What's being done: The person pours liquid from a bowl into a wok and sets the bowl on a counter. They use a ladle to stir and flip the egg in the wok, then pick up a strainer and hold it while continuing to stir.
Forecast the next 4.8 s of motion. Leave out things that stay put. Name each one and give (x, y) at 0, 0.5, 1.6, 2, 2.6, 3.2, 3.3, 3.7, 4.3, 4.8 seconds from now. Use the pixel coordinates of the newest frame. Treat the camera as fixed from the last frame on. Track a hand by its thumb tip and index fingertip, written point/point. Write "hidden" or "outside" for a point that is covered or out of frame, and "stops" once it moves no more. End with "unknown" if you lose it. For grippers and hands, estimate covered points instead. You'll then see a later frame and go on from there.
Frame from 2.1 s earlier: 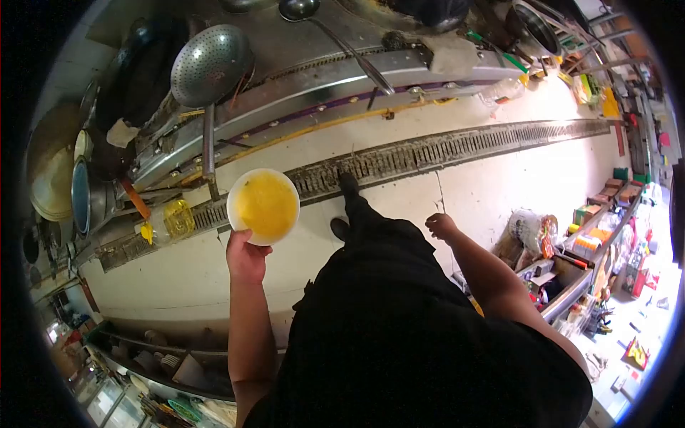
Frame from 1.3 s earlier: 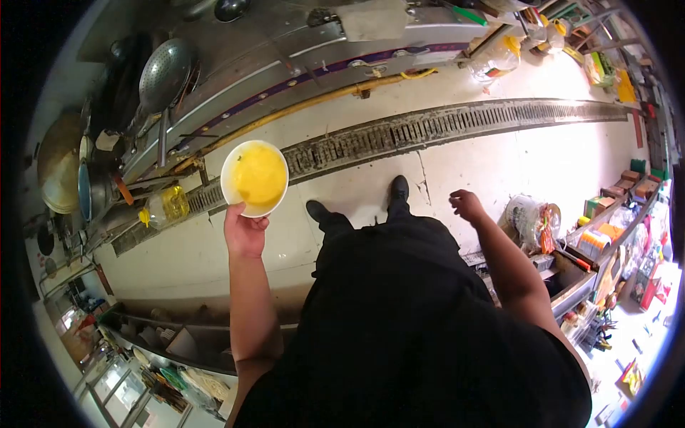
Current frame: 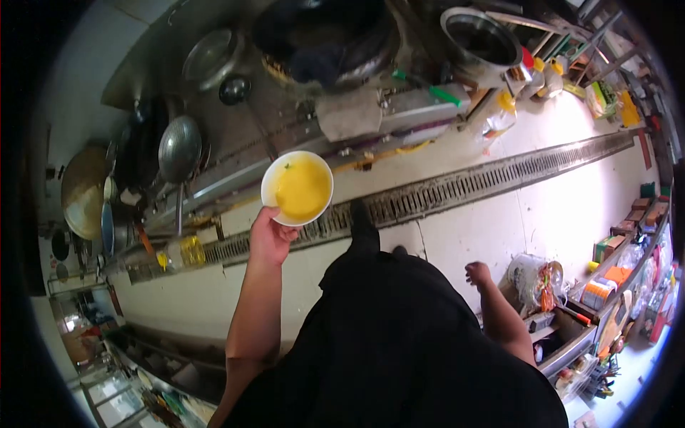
white bowl with yellow patterned band: (298, 188) (273, 63) (299, 16) outside outside outside stops
left hand: (276, 207)/(286, 202) (254, 77)/(262, 78) (297, 14)/(290, 20) outside outside unknown
right hand: (465, 268)/(464, 270) (450, 213)/(450, 214) (485, 200)/(483, 201) stops

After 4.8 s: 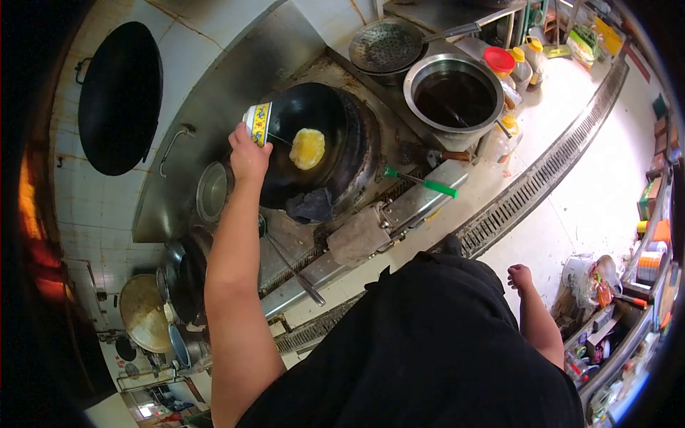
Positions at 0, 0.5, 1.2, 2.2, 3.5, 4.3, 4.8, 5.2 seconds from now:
right hand: (509, 270)/(508, 271) (508, 270)/(506, 271) (507, 269)/(506, 270) (506, 266)/(505, 267) (507, 264)/(506, 265) (508, 264)/(506, 266) (511, 260)/(510, 261) (514, 255)/(512, 256)

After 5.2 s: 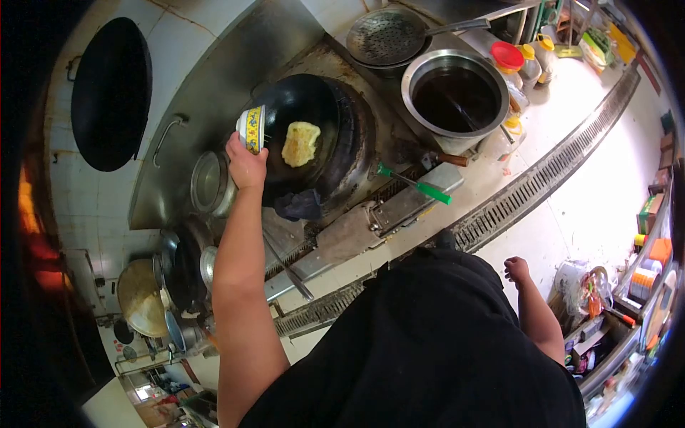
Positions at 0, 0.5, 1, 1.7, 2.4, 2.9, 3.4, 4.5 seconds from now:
white bowl with yellow patterned band: (252, 127) (253, 152) (252, 250) outside outside outside outside hidden
long-handled metal ladle: (275, 254) (275, 254) (275, 254) (275, 254) (275, 254) (275, 254) (275, 254) (248, 258)
left hand: (264, 148)/(238, 133) (251, 158)/(253, 156) (263, 268)/(265, 258) outside outside (406, 399)/(405, 397) (375, 380)/(375, 380) (327, 346)/(325, 344)
right hand: (505, 263)/(504, 263) (510, 258)/(508, 259) (497, 239)/(498, 240) (413, 300)/(414, 299) (374, 351)/(376, 350) (396, 332)/(397, 330) (323, 303)/(331, 298) (275, 310)/(273, 302)

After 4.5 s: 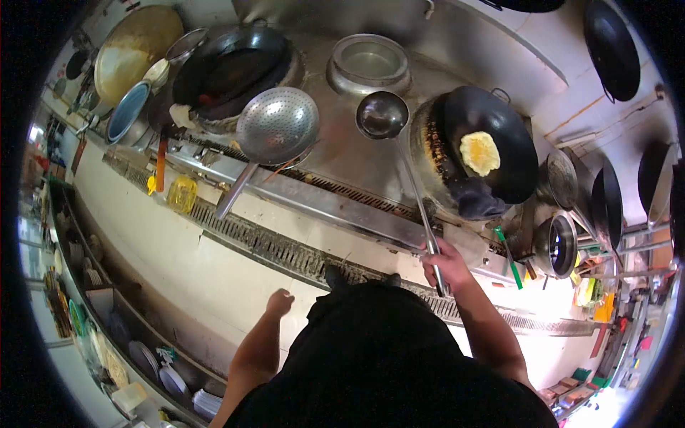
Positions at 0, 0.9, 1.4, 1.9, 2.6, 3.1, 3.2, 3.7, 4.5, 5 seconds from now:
long-handled metal ladle: (409, 177) (565, 246) (571, 277) (564, 275) (518, 183) (492, 173) (490, 168) (517, 185) (509, 201) (510, 201)
yellow egg omelette: (479, 153) (479, 153) (479, 153) (479, 153) (479, 153) (470, 152) (467, 153) (502, 156) stops
left hand: (294, 299)/(290, 293) (331, 279)/(331, 278) (337, 264)/(330, 265) (328, 269)/(324, 267) (315, 283)/(317, 282) (318, 298)/(312, 294) (317, 296)/(312, 293) (318, 293)/(314, 290) (316, 289)/(315, 286) (322, 295)/(320, 287)
right hand: (426, 260)/(425, 249) (536, 309)/(540, 298) (538, 324)/(544, 318) (539, 307)/(539, 306) (517, 232)/(517, 233) (511, 222)/(510, 218) (510, 225)/(509, 220) (517, 245)/(520, 242) (499, 260)/(503, 257) (496, 259)/(502, 258)

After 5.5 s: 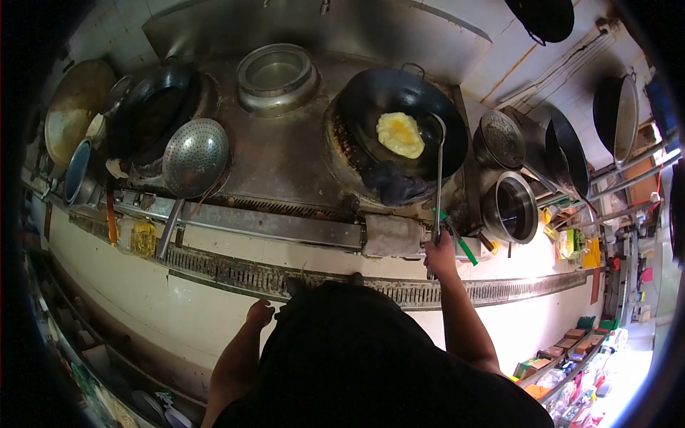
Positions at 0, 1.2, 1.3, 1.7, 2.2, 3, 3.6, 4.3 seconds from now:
long-handled metal ladle: (440, 177) (438, 173) (436, 170) (430, 154) (413, 153) (428, 175) (410, 134) (422, 154)
yellow egg omelette: (400, 135) (398, 135) (396, 135) (396, 132) (380, 135) (390, 130) (391, 135) (392, 136)
right hand: (428, 242)/(435, 240) (437, 234)/(440, 223) (440, 227)/(443, 208) (432, 194)/(432, 178) (434, 181)/(429, 176) (451, 218)/(445, 200) (422, 192)/(427, 167) (430, 203)/(433, 183)

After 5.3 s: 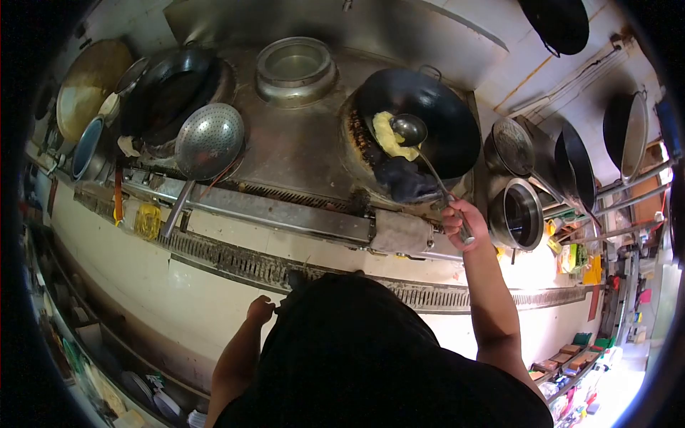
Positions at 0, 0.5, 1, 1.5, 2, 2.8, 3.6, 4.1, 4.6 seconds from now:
long-handled metal ladle: (431, 168) (454, 162) (450, 134) (459, 143) (453, 144) (448, 134) (445, 152) (435, 160) (433, 159)
yellow egg omelette: (392, 136) (409, 134) (410, 134) (410, 134) (410, 134) (410, 134) (411, 133) (403, 133) (414, 135)
right hand: (454, 203)/(449, 193) (475, 200)/(470, 191) (459, 165)/(458, 154) (459, 193)/(465, 175) (462, 213)/(467, 188) (460, 196)/(463, 167) (451, 208)/(455, 186) (447, 211)/(448, 189) (441, 209)/(444, 189)

